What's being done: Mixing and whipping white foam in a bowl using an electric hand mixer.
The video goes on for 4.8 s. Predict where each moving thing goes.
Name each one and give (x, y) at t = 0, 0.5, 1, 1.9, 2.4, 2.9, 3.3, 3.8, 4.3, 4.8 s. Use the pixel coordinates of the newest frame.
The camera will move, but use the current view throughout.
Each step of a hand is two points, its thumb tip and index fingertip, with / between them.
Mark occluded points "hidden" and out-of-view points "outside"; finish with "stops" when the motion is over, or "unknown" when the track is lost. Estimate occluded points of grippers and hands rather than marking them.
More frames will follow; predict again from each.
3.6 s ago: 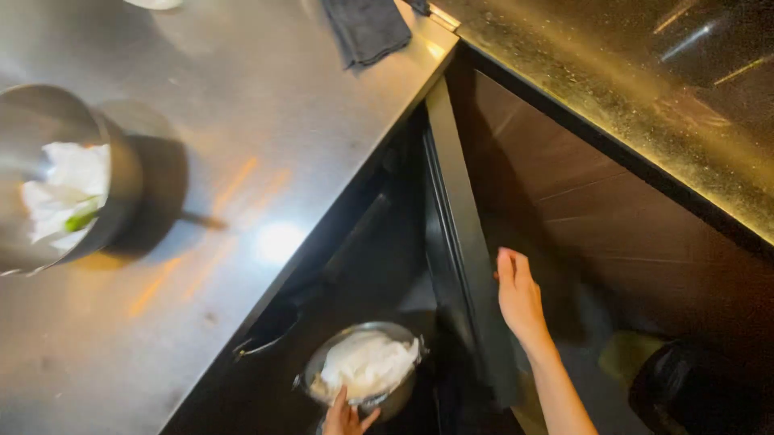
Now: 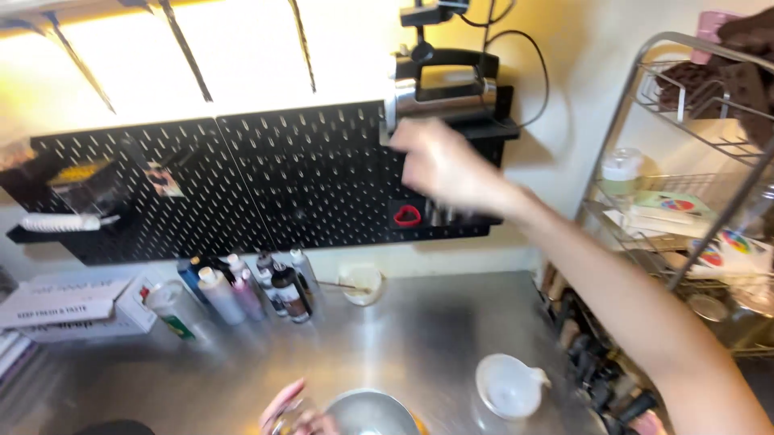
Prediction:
black and silver electric hand mixer: (445, 89) (428, 79) (519, 383) (551, 417) (472, 429) outside outside outside (439, 423) outside
metal wire beater: (294, 418) hidden hidden outside (359, 408) outside outside outside (334, 408) outside
right hand: (414, 181)/(407, 145) (402, 93)/(424, 50) (591, 370)/(555, 340) outside/(599, 404) outside/(523, 397) outside/(507, 414) outside outside/(469, 430) outside/(494, 399) outside/(490, 430)

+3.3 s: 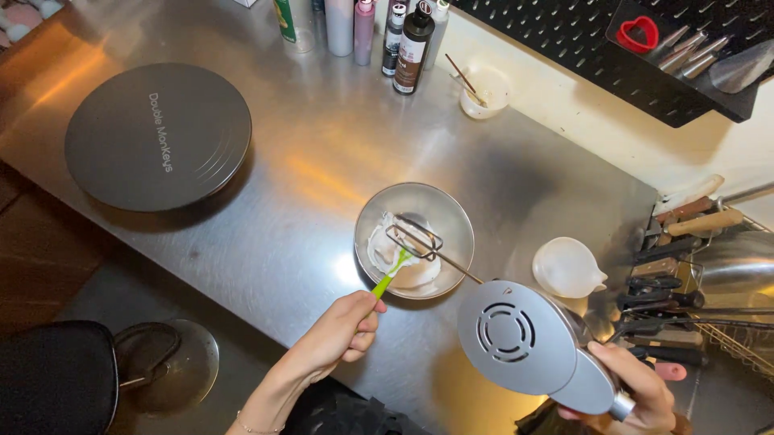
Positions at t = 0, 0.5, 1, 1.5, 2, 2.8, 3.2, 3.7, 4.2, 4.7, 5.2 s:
black and silver electric hand mixer: (538, 347) (523, 323) (582, 304) (546, 327) (569, 334) (538, 308) (490, 280) (448, 255) (421, 249) (410, 230) (427, 237)
metal wire beater: (426, 245) (420, 259) (456, 217) (416, 238) (449, 221) (447, 231) (416, 245) (392, 231) (362, 231) hidden hidden
green silicone spatula: (387, 279) (380, 241) (392, 281) (397, 292) (376, 265) (365, 271) (362, 172) (363, 167) (331, 157) stops
small steel mixing bowl of white foam: (414, 240) (414, 240) (414, 240) (414, 240) (414, 240) (414, 240) (416, 242) (415, 238) (401, 216) stops
left hand: (374, 301)/(380, 315) (359, 286)/(359, 289) (376, 323)/(369, 312) (382, 324)/(372, 313) (355, 300)/(366, 293) (341, 308)/(354, 301) (371, 210)/(360, 207) (368, 205)/(369, 192) (345, 194)/(343, 185) (352, 200)/(350, 188) (348, 191)/(347, 181)
right hand: (565, 394)/(604, 346) (551, 366)/(599, 326) (632, 348)/(653, 320) (586, 386)/(617, 339) (613, 384)/(622, 343) (557, 349)/(604, 325) (510, 261)/(519, 234) (475, 217)/(482, 199) (433, 215)/(455, 184) (424, 200)/(452, 167) (432, 215)/(459, 184)

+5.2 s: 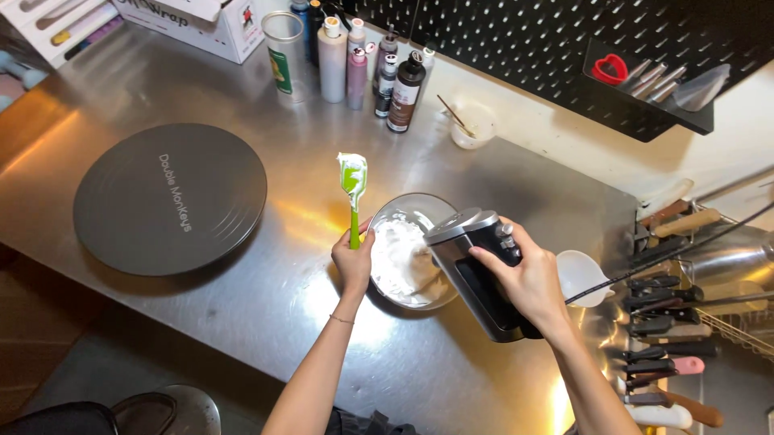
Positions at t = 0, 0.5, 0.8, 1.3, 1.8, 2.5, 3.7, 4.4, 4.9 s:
black and silver electric hand mixer: (481, 272) (480, 265) (484, 283) (482, 261) (471, 267) (456, 286) (482, 284) (482, 272) (492, 266)
right hand: (477, 249)/(496, 218) (476, 244)/(497, 213) (480, 256)/(500, 229) (484, 240)/(508, 210) (470, 252)/(490, 217) (454, 281)/(473, 237) (477, 267)/(497, 233) (478, 251)/(495, 220) (488, 245)/(512, 219)

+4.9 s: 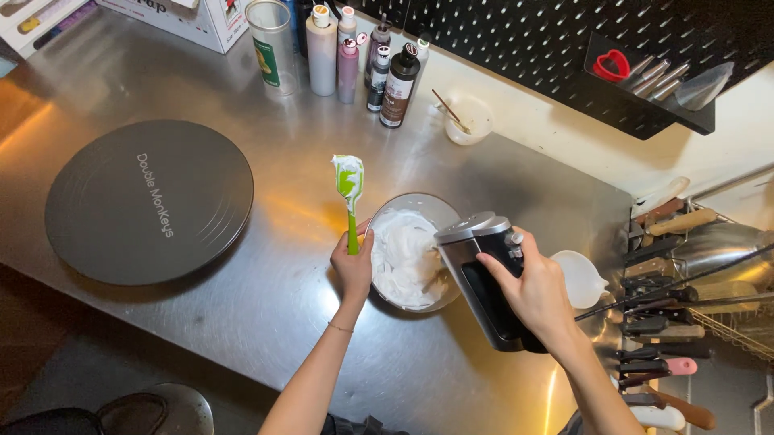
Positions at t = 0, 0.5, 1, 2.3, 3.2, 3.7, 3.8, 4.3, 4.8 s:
black and silver electric hand mixer: (490, 278) (483, 257) (474, 269) (479, 264) (461, 281) (483, 271) (478, 261) (496, 286) (505, 269)
right hand: (486, 256)/(510, 229) (480, 239)/(502, 210) (490, 247)/(493, 223) (486, 248)/(504, 216) (466, 274)/(480, 236) (487, 258)/(509, 230) (484, 250)/(506, 222) (489, 267)/(505, 237) (509, 255)/(532, 226)

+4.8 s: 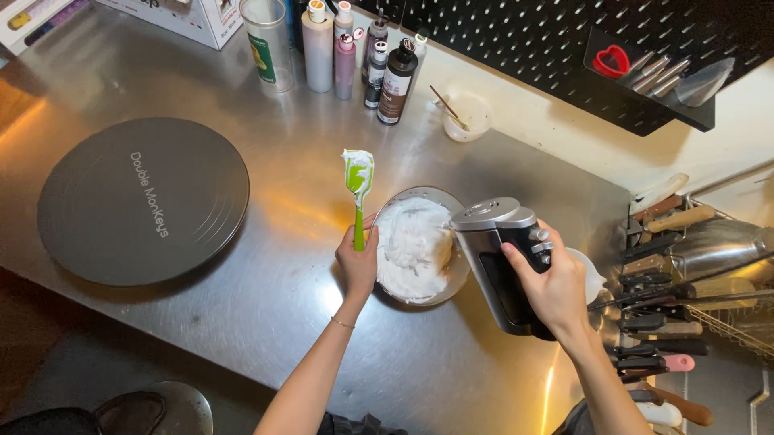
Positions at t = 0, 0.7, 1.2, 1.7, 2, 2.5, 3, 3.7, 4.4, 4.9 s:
black and silver electric hand mixer: (503, 263) (481, 271) (482, 249) (505, 265) (487, 245) (503, 261) (492, 267) (504, 285) (510, 261) (486, 268)
green silicone spatula: (358, 198) (355, 201) (373, 193) (370, 192) (373, 190) (373, 188) (380, 190) (383, 190) (383, 189) (389, 185)
small steel mixing bowl of white foam: (421, 245) (419, 242) (430, 238) (429, 237) (431, 236) (430, 237) (436, 237) stops
left hand: (377, 227)/(374, 222) (374, 229)/(371, 223) (387, 222)/(384, 215) (385, 221)/(382, 212) (387, 220)/(384, 213) (387, 218)/(384, 211) (393, 220)/(390, 213) (396, 219)/(392, 210) (393, 218)/(390, 211) (397, 216)/(396, 211)
right hand: (507, 250)/(530, 221) (486, 251)/(505, 222) (490, 231)/(510, 203) (507, 248)/(526, 221) (500, 230)/(520, 202) (509, 250)/(526, 221) (500, 254)/(516, 224) (509, 264)/(525, 237) (515, 240)/(535, 220) (499, 260)/(513, 225)

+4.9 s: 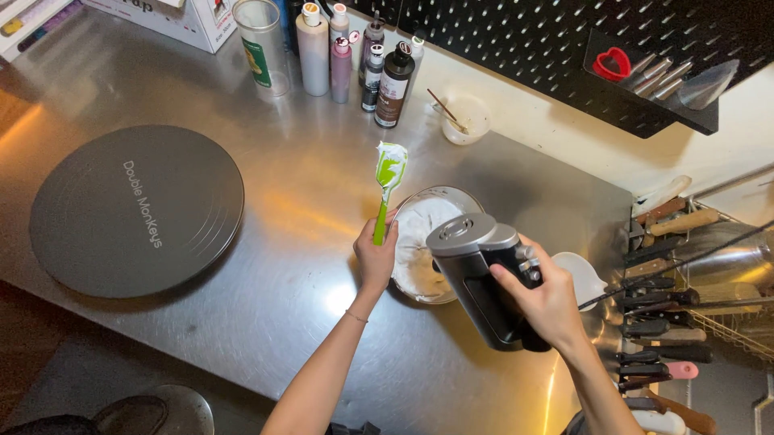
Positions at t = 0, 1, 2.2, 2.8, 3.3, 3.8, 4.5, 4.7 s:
black and silver electric hand mixer: (484, 278) (506, 292) (494, 264) (519, 263) (499, 284) (509, 281) (503, 263) (496, 256)
small steel mixing bowl of white foam: (438, 244) (433, 240) (442, 241) (440, 242) (434, 242) (429, 242) (433, 229) (440, 228)
left hand: (394, 223)/(393, 218) (388, 227)/(384, 218) (401, 225)/(398, 218) (398, 225)/(395, 218) (390, 222)/(387, 216) (384, 229)/(376, 228) (390, 227)/(379, 227) (393, 228)/(382, 227)
right hand: (498, 270)/(511, 234) (517, 269)/(525, 248) (504, 252)/(523, 222) (521, 249)/(543, 222) (501, 269)/(514, 236) (510, 263)/(530, 234) (507, 242)/(527, 215) (504, 236)/(522, 212)

